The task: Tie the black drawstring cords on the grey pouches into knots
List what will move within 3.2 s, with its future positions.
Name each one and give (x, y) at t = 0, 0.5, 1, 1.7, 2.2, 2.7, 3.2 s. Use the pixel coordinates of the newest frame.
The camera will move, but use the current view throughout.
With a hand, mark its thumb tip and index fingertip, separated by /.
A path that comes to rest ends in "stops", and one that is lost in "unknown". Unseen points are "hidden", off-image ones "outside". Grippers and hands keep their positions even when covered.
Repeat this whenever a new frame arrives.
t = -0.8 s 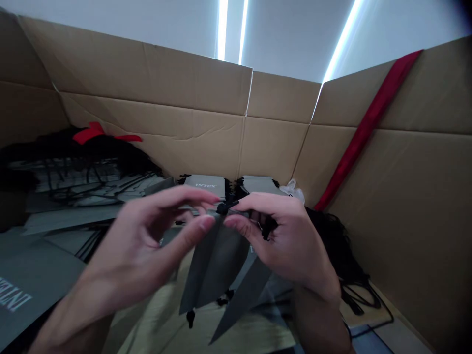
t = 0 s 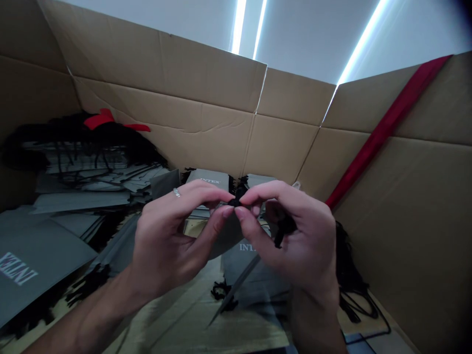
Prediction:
grey drawstring pouch: (223, 236) (223, 240) (211, 237) (208, 253) (207, 252) (206, 251) (220, 228)
grey drawstring pouch: (244, 274) (237, 269) (234, 276) (237, 281) (235, 279) (263, 261) (265, 273)
left hand: (230, 213)/(236, 207) (228, 213)/(235, 208) (224, 220)/(229, 228) (220, 219)/(225, 217) (223, 222)/(222, 227) (229, 211)/(229, 198) (230, 206)/(232, 202)
right hand: (240, 215)/(242, 209) (243, 213)/(240, 207) (237, 219)/(231, 218) (235, 220)/(232, 214) (234, 220)/(227, 218) (241, 206)/(234, 203) (235, 206)/(238, 200)

